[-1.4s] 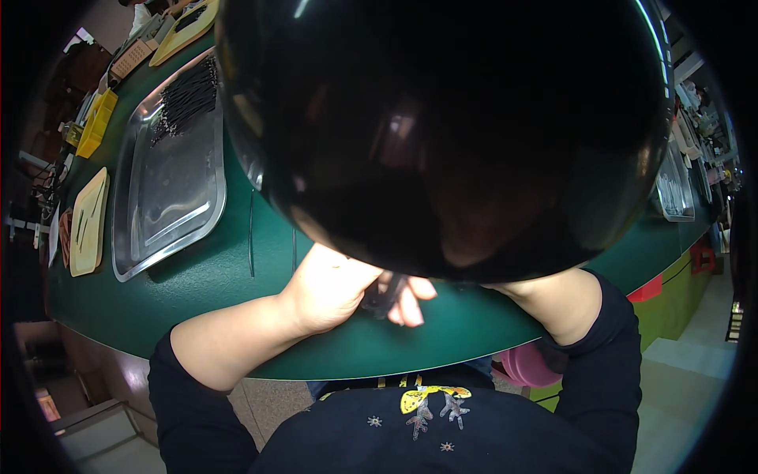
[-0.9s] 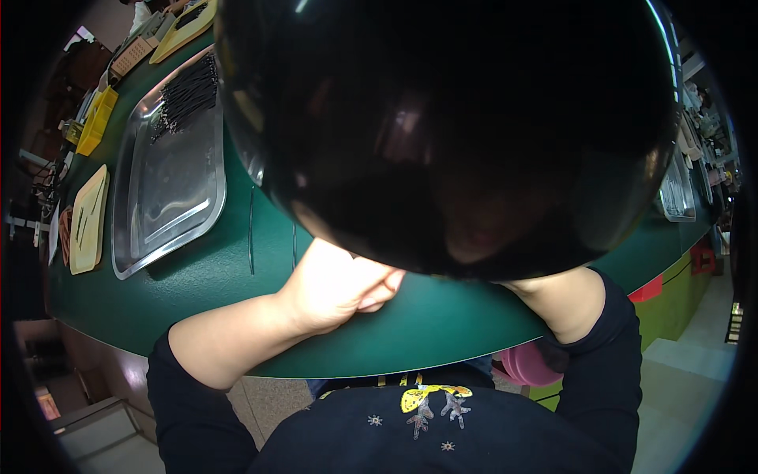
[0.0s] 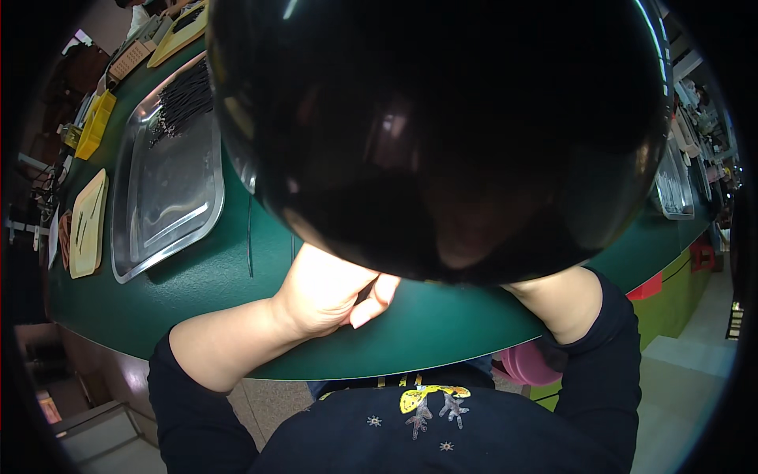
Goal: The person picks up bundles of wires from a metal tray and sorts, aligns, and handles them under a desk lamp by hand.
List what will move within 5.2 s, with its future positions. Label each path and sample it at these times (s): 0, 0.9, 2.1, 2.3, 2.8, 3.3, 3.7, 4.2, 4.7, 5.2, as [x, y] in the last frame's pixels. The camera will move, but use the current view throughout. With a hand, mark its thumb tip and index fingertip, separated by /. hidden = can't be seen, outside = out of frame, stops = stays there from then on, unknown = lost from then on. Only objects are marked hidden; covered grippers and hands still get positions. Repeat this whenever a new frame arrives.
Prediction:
bundle of black wires: hidden [367, 292] hidden hidden hidden [428, 283] [448, 282] [445, 288] [455, 290] [436, 286]
left hand: [380, 232]/[397, 250] [385, 235]/[401, 255] [384, 226]/[401, 253] [378, 227]/[400, 249] [383, 224]/[401, 246] [384, 229]/[406, 266] [396, 239]/[409, 261] [381, 232]/[397, 261] [389, 230]/[405, 257] [394, 242]/[416, 286]
right hand: [425, 196]/[414, 208] [413, 219]/[422, 240] [412, 184]/[403, 199] [402, 216]/[393, 219] [407, 217]/[404, 229] [440, 160]/[429, 188] [408, 214]/[412, 243] [405, 224]/[407, 239] [410, 224]/[416, 240] [426, 166]/[409, 194]

